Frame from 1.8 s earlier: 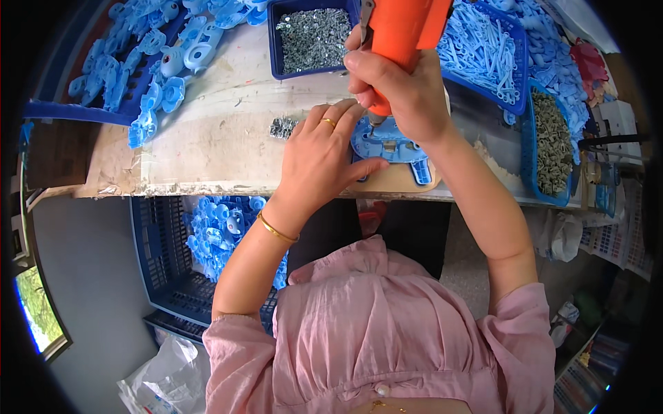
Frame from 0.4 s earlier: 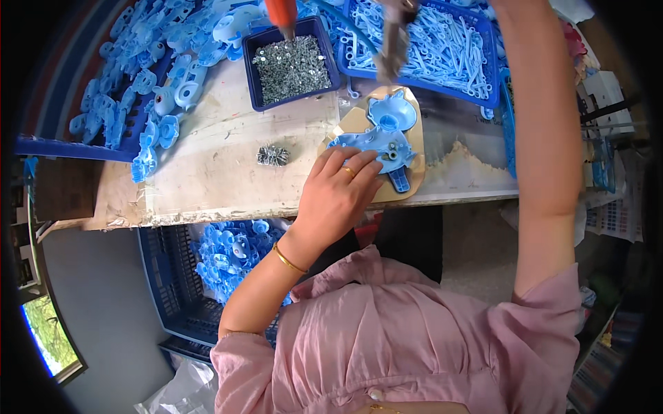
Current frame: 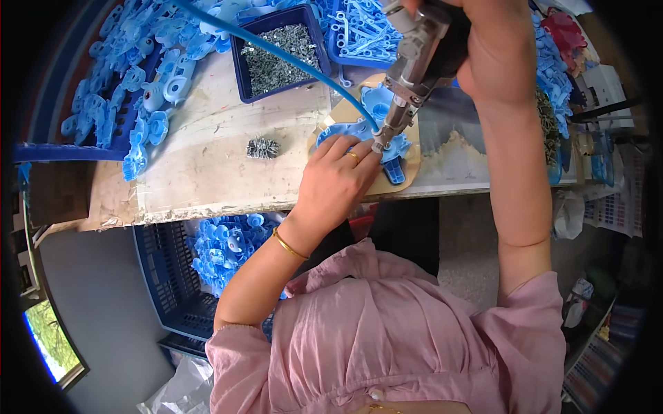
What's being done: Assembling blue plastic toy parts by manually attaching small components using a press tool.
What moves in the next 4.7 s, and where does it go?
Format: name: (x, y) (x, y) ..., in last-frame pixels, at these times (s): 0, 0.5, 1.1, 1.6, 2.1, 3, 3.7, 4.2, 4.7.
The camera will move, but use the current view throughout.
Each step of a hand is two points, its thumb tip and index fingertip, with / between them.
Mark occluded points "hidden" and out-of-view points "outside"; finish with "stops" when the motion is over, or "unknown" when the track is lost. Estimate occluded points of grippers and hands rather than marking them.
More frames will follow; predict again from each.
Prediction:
metal pneumatic press tool with blue hose: (414, 67) (422, 69) (428, 64) (437, 68) (431, 71) (414, 64) (422, 6) outside outside
blue cat-shaped toy shell: (368, 137) (369, 135) (376, 142) (378, 130) (378, 131) (366, 137) (367, 134) (229, 222) hidden
left hand: (372, 168)/(376, 154) (374, 169)/(374, 158) (389, 162)/(377, 139) (391, 154)/(385, 140) (392, 151)/(384, 141) (360, 158)/(354, 155) (350, 167)/(351, 147) (220, 273)/(208, 246) (303, 226)/(301, 194)

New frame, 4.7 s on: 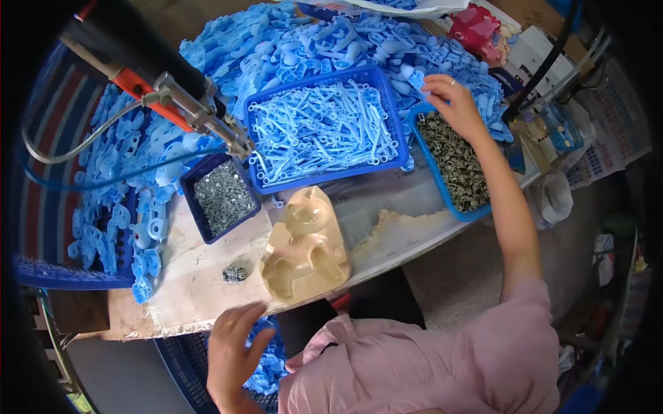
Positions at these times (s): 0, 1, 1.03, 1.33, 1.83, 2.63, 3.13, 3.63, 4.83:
blue cat-shaped toy shell: (144, 286) (144, 286) (144, 286) (144, 286) (144, 286) (147, 288) (285, 257) (301, 238) (315, 239)
blue plastic toy leg: (417, 81) (304, 268) (302, 270) (292, 271) (286, 272) (285, 284) (285, 284) (285, 284) hidden
blue plastic toy leg: hidden hidden hidden (407, 106) (339, 247) (327, 265) (332, 272) stops
left hand: (270, 331)/(261, 311) (309, 280)/(305, 259) (306, 280)/(300, 260) (301, 282)/(287, 266) (292, 290)/(290, 273) (158, 299)/(151, 292) (295, 301)/(299, 278) (287, 282)/(262, 253) (297, 269)/(290, 250)
right hand: (426, 95)/(422, 87) (404, 136)/(403, 125) (401, 137)/(400, 126) (400, 120)/(402, 111) (345, 240)/(326, 227) (328, 251)/(323, 245) (323, 253)/(321, 245) (323, 272)/(303, 267) (350, 145)/(360, 145)

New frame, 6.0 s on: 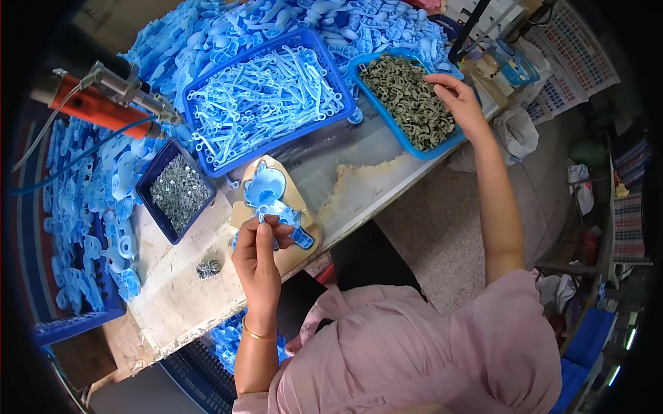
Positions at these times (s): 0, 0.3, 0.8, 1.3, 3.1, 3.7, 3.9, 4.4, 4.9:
orange electric screwdriver: (98, 108) (98, 108) (98, 108) (98, 108) (98, 108) (98, 108) (122, 175) (155, 185) (169, 183)
blue cat-shaped toy shell: (271, 202) (271, 202) (271, 202) (271, 202) (271, 225) (251, 242) stops
thin blue plastic link rod: (261, 218) (264, 222) (284, 228) (283, 233) (278, 229) (264, 237) stops
small metal spring: hidden (416, 82) (289, 213) (284, 220) (284, 210) (277, 217) stops
left hand: (262, 224)/(274, 221) (262, 227)/(273, 221) (289, 229)/(281, 226) (288, 233)/(278, 231) (261, 240)/(254, 240) (202, 222)/(198, 222) (191, 202)/(183, 200) (186, 191)/(183, 195) (243, 234)/(232, 242)
right hand: (435, 84)/(428, 78) (419, 83)/(413, 77) (289, 207)/(285, 207) (282, 216)/(285, 219) (291, 214)/(286, 207) (117, 184)/(105, 147) (88, 165)/(81, 99) (118, 210)/(111, 172) (148, 224)/(134, 197)

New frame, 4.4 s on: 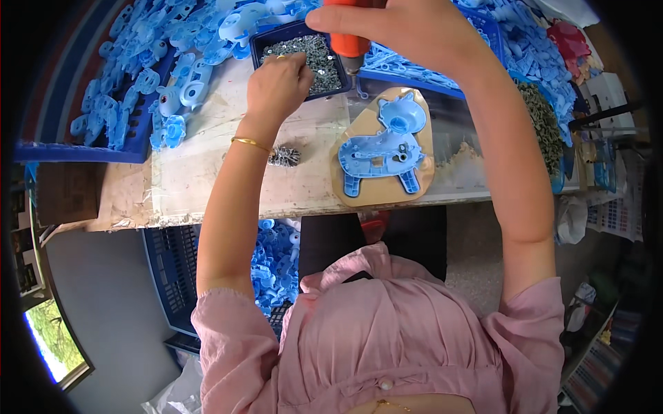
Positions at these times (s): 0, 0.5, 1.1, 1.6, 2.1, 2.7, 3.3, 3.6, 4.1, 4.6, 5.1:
orange electric screwdriver: (349, 29) (390, 36) (398, 50) (384, 60) (371, 62) (369, 54) (356, 15) outside outside outside outside
blue cat-shaped toy shell: (381, 152) (381, 152) (387, 160) (376, 161) (372, 163) (372, 160) (376, 167) stops
left hand: (305, 72)/(298, 74) (357, 143)/(344, 143) (376, 166)/(365, 158) (376, 177)/(349, 127) (369, 175)/(346, 136) (371, 174)/(348, 134) (380, 174)/(355, 119) (382, 156)/(365, 111) (382, 152)/(369, 113) (383, 149)/(372, 115) (352, 147)/(340, 118)
right hand: (305, 10)/outside (350, 49)/(339, 16) (353, 83)/(337, 38) (324, 95)/(324, 72) (321, 107)/(326, 91) (318, 100)/(322, 77) outside outside outside outside outside

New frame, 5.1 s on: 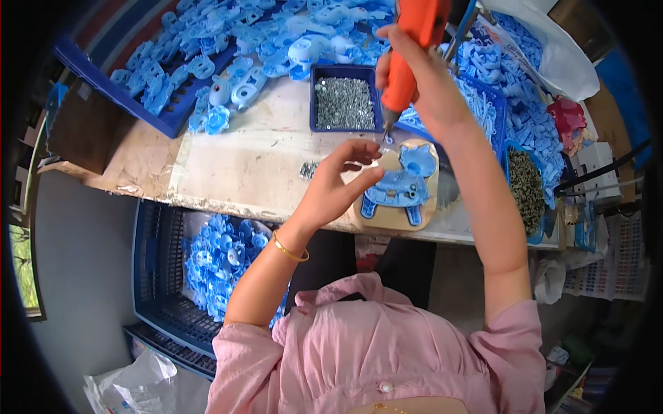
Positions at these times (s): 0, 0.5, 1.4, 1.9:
orange electric screwdriver: (410, 50) (408, 74) (412, 116) (410, 118)
left hand: (383, 173)/(376, 150) (366, 177)/(358, 158) (380, 204)/(375, 166) (380, 204)/(374, 168)
right hand: (388, 35)/(374, 42) (444, 47)/(377, 62) (397, 111)/(376, 117) (388, 111)/(374, 123)

